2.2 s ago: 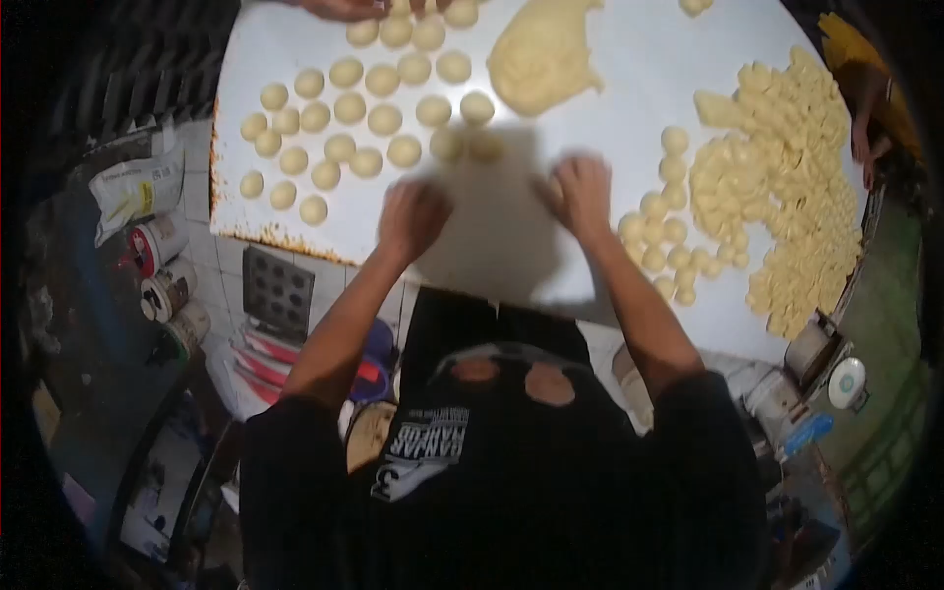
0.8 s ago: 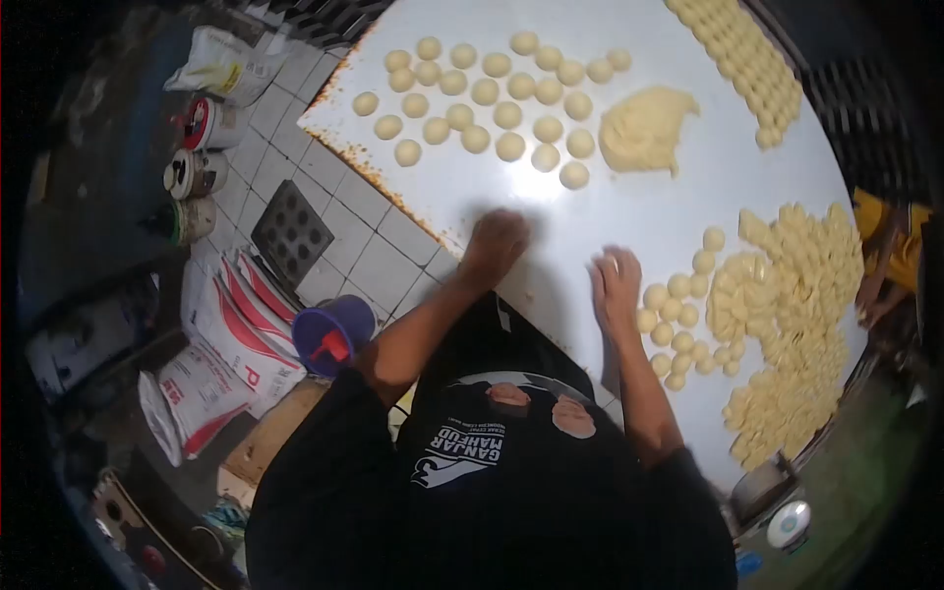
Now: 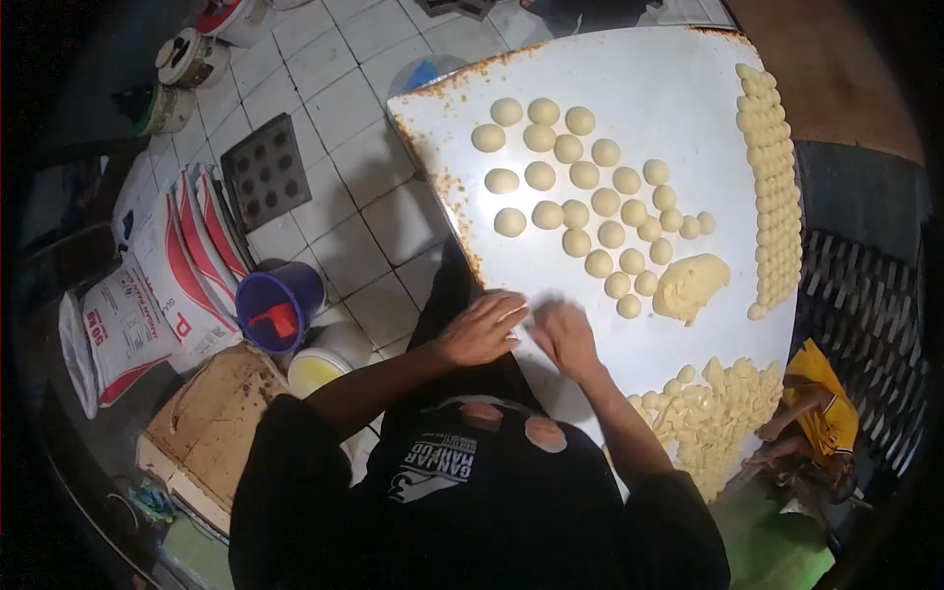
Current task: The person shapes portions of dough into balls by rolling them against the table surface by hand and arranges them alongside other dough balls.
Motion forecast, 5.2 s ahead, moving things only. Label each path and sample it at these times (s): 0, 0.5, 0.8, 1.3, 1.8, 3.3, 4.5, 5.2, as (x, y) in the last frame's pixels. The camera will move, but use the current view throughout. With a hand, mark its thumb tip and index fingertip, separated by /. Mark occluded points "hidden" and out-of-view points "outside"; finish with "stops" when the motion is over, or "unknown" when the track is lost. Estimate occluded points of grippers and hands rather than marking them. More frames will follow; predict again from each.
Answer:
dough ball: (555, 322) (578, 298) (567, 300) (555, 329) (551, 304) (551, 253) stops
dough ball: hidden hidden hidden hidden hidden (534, 323) (678, 264) (617, 394)
dough ball: hidden hidden hidden hidden hidden (577, 405) (685, 224) (620, 412)
left hand: (517, 344)/(526, 314) (500, 377)/(510, 356) (486, 390)/(499, 373) (467, 397)/(477, 379) (508, 337)/(518, 320) (555, 340)/(561, 334) (681, 279)/(693, 256) (614, 398)/(625, 391)
right hand: (539, 322)/(550, 310) (561, 323)/(576, 321) (557, 328)/(566, 325) (603, 348)/(586, 320) (559, 333)/(574, 315) (574, 396)/(586, 398) (691, 245)/(713, 240) (622, 428)/(624, 429)

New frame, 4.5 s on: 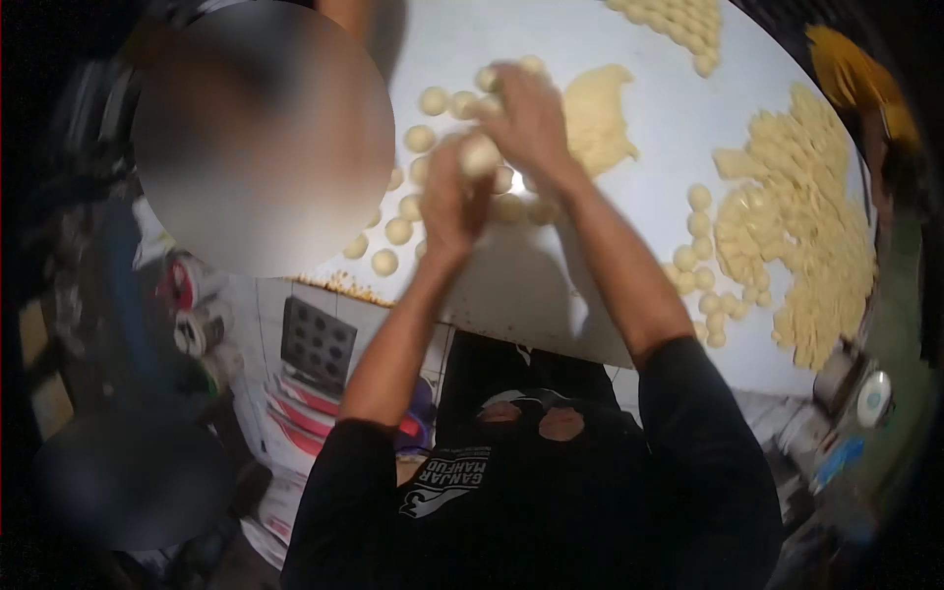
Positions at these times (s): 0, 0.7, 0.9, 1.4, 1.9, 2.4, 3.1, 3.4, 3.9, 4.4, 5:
dough ball: (478, 155) (632, 288) (497, 290) (511, 302) (523, 270) (478, 269) (382, 260) (399, 273) stops
dough ball: (491, 100) (670, 293) (637, 305) (616, 321) (627, 281) (657, 284) (473, 248) stops
dough ball: hidden (683, 254) (683, 254) (683, 254) (683, 254) (683, 254) (683, 254) (683, 254) (491, 289) (522, 312) (525, 305)
dough ball: hidden (701, 274) (701, 274) (701, 274) (701, 274) (701, 274) (701, 274) (701, 274) (635, 306) (614, 314) (623, 301)
left hand: (484, 167)/(465, 140) (625, 297)/(628, 282) (516, 278)/(508, 271) (535, 294)/(524, 291) (539, 289)/(535, 281) (518, 270)/(510, 268) (420, 286)/(413, 271) (648, 285)/(651, 266) (520, 279)/(508, 273) (541, 304)/(534, 299) (551, 301)/(542, 299)
right hand: (483, 120)/(500, 86) (673, 313)/(676, 313) (640, 303)/(649, 299) (608, 300)/(624, 297) (612, 292)/(626, 293) (633, 292)/(644, 290) (489, 322)/(495, 296) (696, 313)/(701, 308) (630, 306)/(644, 297) (597, 307)/(611, 298) (614, 296)/(623, 291)

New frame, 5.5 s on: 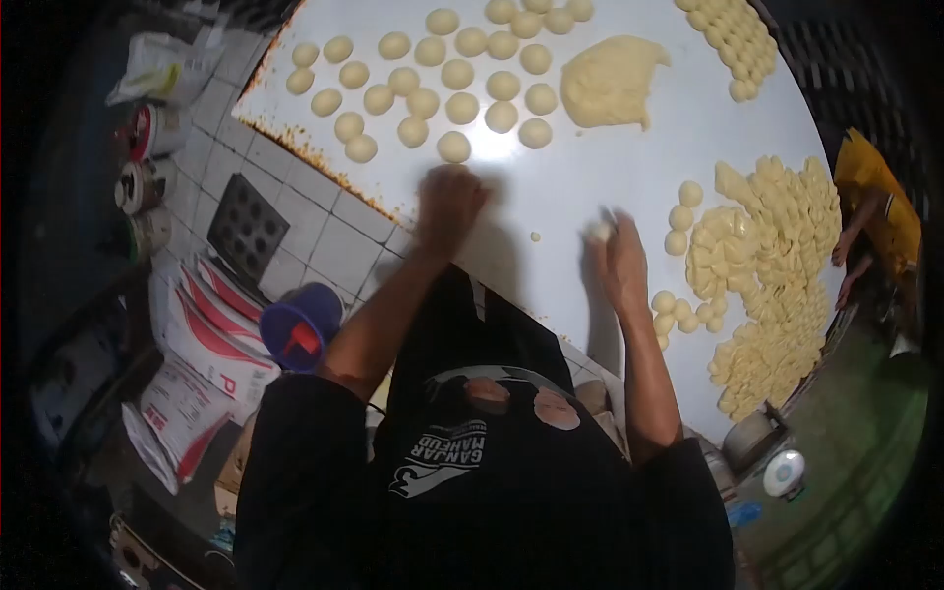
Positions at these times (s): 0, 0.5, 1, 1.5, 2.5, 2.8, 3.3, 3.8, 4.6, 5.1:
dough ball: (457, 192) (576, 215) (495, 248) (478, 257) hidden hidden hidden hidden hidden hidden
dough ball: (602, 233) (641, 226) (608, 223) (612, 248) (579, 275) (432, 167) stops
dough ball: (681, 218) (681, 218) (681, 218) (681, 218) (681, 218) (681, 218) (681, 218) (526, 231) (531, 226) (556, 205)
dough ball: (676, 242) (676, 242) (676, 242) (676, 242) (676, 242) (676, 242) (675, 241) (642, 211) (634, 265) (641, 246)
left hand: (479, 205)/(472, 190) (577, 222)/(570, 188) (514, 254)/(519, 245) (512, 249)/(510, 248) (446, 319)/(439, 317) (442, 285)/(438, 276) (677, 241)/(695, 228) (556, 232)/(550, 219) (559, 227)/(560, 219) (575, 210)/(570, 203)
right hand: (587, 236)/(604, 215) (626, 212)/(626, 210) (578, 238)/(598, 228) (587, 238)/(601, 235) (570, 286)/(575, 261) (458, 190)/(472, 173) (679, 258)/(695, 256) (627, 222)/(649, 219) (621, 243)/(636, 244) (631, 243)/(641, 242)

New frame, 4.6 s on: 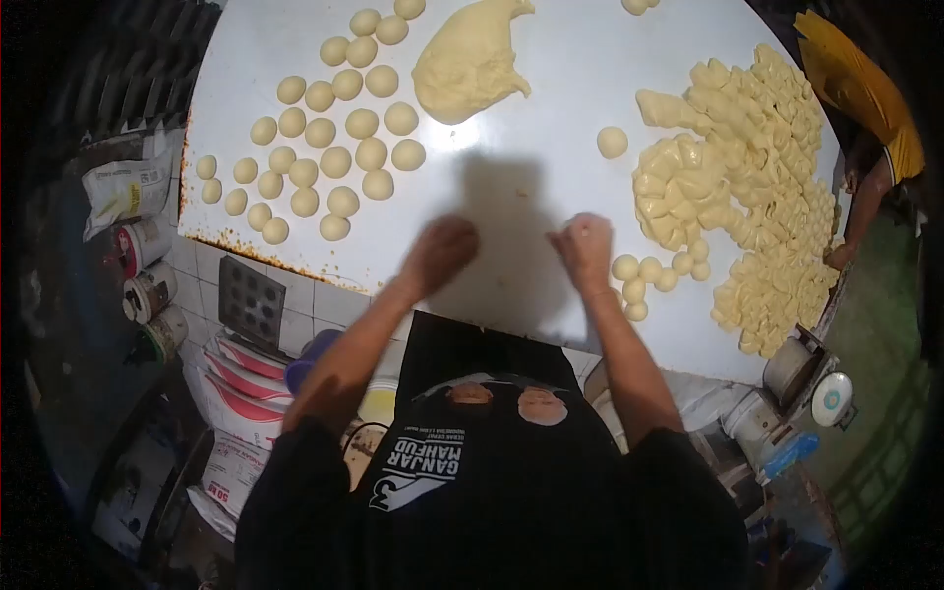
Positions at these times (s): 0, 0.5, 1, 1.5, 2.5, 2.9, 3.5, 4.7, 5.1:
dough ball: (450, 240) (462, 213) (369, 247) hidden hidden hidden hidden hidden hidden
dough ball: (580, 239) (578, 219) (288, 186) hidden hidden hidden hidden hidden hidden
dough ball: (612, 142) (612, 142) (612, 142) (612, 142) (394, 276) (414, 226) (410, 218) hidden hidden
dough ball: (625, 267) (625, 267) hidden hidden (580, 273) (572, 229) (584, 222) (408, 235) (467, 209)
left hand: (474, 233)/(471, 225) (477, 214)/(467, 210) (370, 256)/(349, 238) (208, 141)/(178, 136) (415, 267)/(403, 254) (442, 242)/(435, 238) (448, 227)/(443, 222) (409, 282)/(389, 246) (397, 334)/(379, 312)
right hand: (550, 225)/(566, 219) (556, 223)/(566, 218) (257, 215)/(258, 172) (323, 281)/(316, 252) (582, 269)/(583, 264) (537, 229)/(555, 227) (549, 220)/(564, 218) (389, 246)/(392, 229) (432, 238)/(445, 224)

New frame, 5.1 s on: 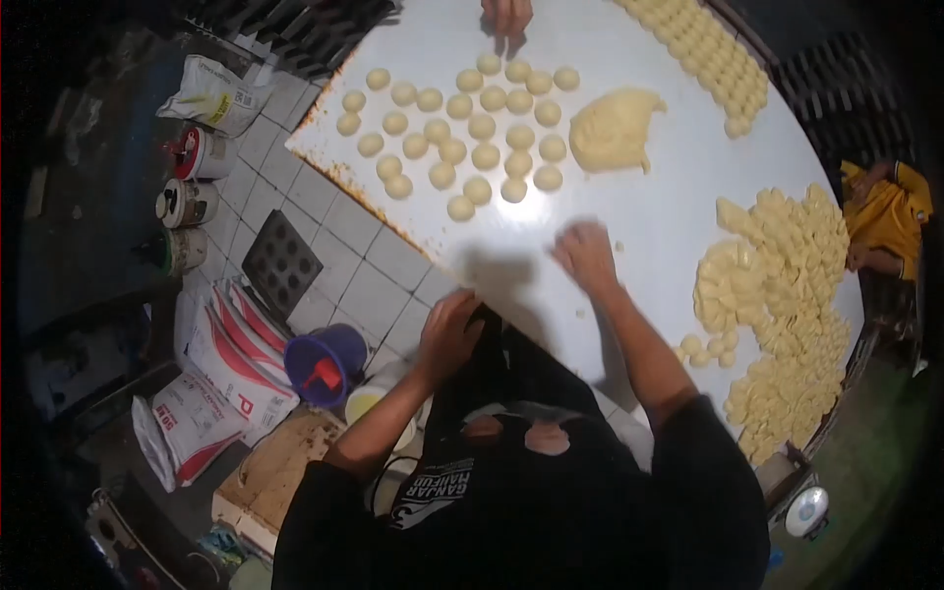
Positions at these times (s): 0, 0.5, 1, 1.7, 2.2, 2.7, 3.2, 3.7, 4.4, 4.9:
dough ball: (578, 245) (558, 264) (541, 254) hidden hidden hidden hidden hidden hidden hidden
dough ball: hidden (657, 359) (657, 359) (657, 359) (538, 303) (560, 232) (540, 258) (570, 247) (460, 71) hidden
dough ball: hidden (673, 375) (673, 375) (673, 375) (624, 374) (654, 273) (645, 311) (651, 303) (528, 70) hidden
left hand: (485, 325)/(482, 297) (478, 348)/(479, 326) (505, 291)/(511, 269) (583, 308)/(591, 298) (551, 310)/(549, 295) (577, 261)/(571, 253) (565, 267)/(565, 259) (582, 255)/(581, 251) (473, 78)/(466, 63) (690, 349)/(700, 328)
right hand: (542, 257)/(558, 249) (544, 247)/(545, 236) (541, 251)/(534, 224) (594, 351)/(597, 346) (630, 371)/(643, 367) (630, 271)/(642, 277) (627, 292)/(639, 291) (638, 297)/(650, 289) (512, 79)/(530, 57) (702, 360)/(707, 358)

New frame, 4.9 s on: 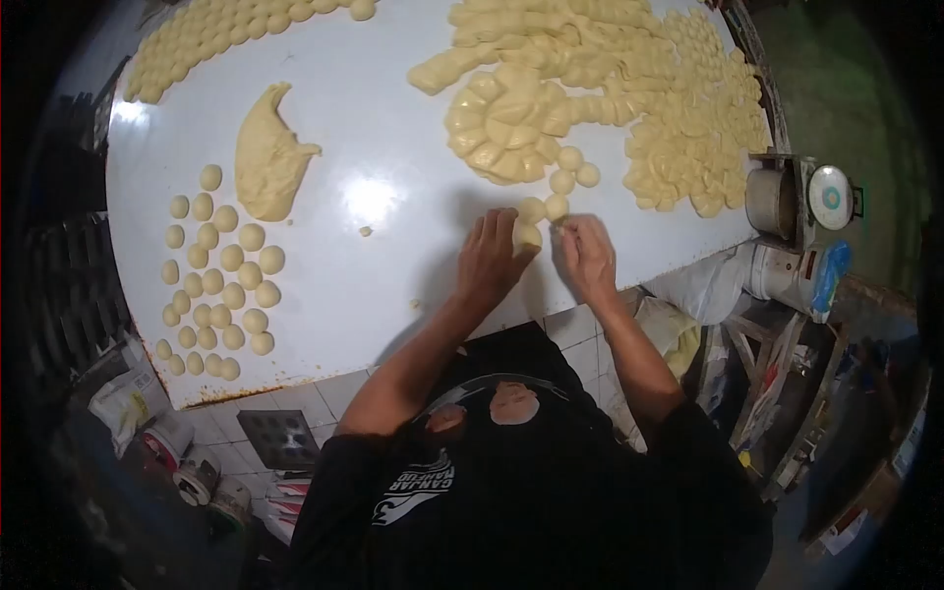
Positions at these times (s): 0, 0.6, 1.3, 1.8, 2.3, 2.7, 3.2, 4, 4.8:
dough ball: (527, 236) (329, 291) (379, 285) (324, 283) (359, 301) (320, 303) hidden hidden hidden
dough ball: (531, 211) (458, 234) (443, 251) (458, 216) (471, 245) (172, 203) hidden hidden hidden
dough ball: (556, 206) (556, 206) (556, 206) (556, 206) (556, 206) (556, 206) (556, 206) (319, 281) (342, 315)
dough ball: (562, 181) (562, 181) (562, 181) (562, 181) (562, 181) hidden hidden (475, 220) (483, 251)
left hand: (524, 245)/(511, 218) (364, 309)/(351, 309) (381, 290)/(371, 288) (345, 270)/(336, 272) (354, 298)/(346, 294) (291, 309)/(278, 295) (338, 244)/(306, 222) (340, 284)/(331, 292) (354, 304)/(344, 301)
right hand: (553, 236)/(556, 230) (441, 264)/(450, 249) (418, 260)/(437, 252) (424, 231)/(438, 221) (462, 254)/(454, 232) (166, 202)/(161, 176) (444, 301)/(442, 287) (460, 242)/(471, 228) (448, 252)/(450, 247)

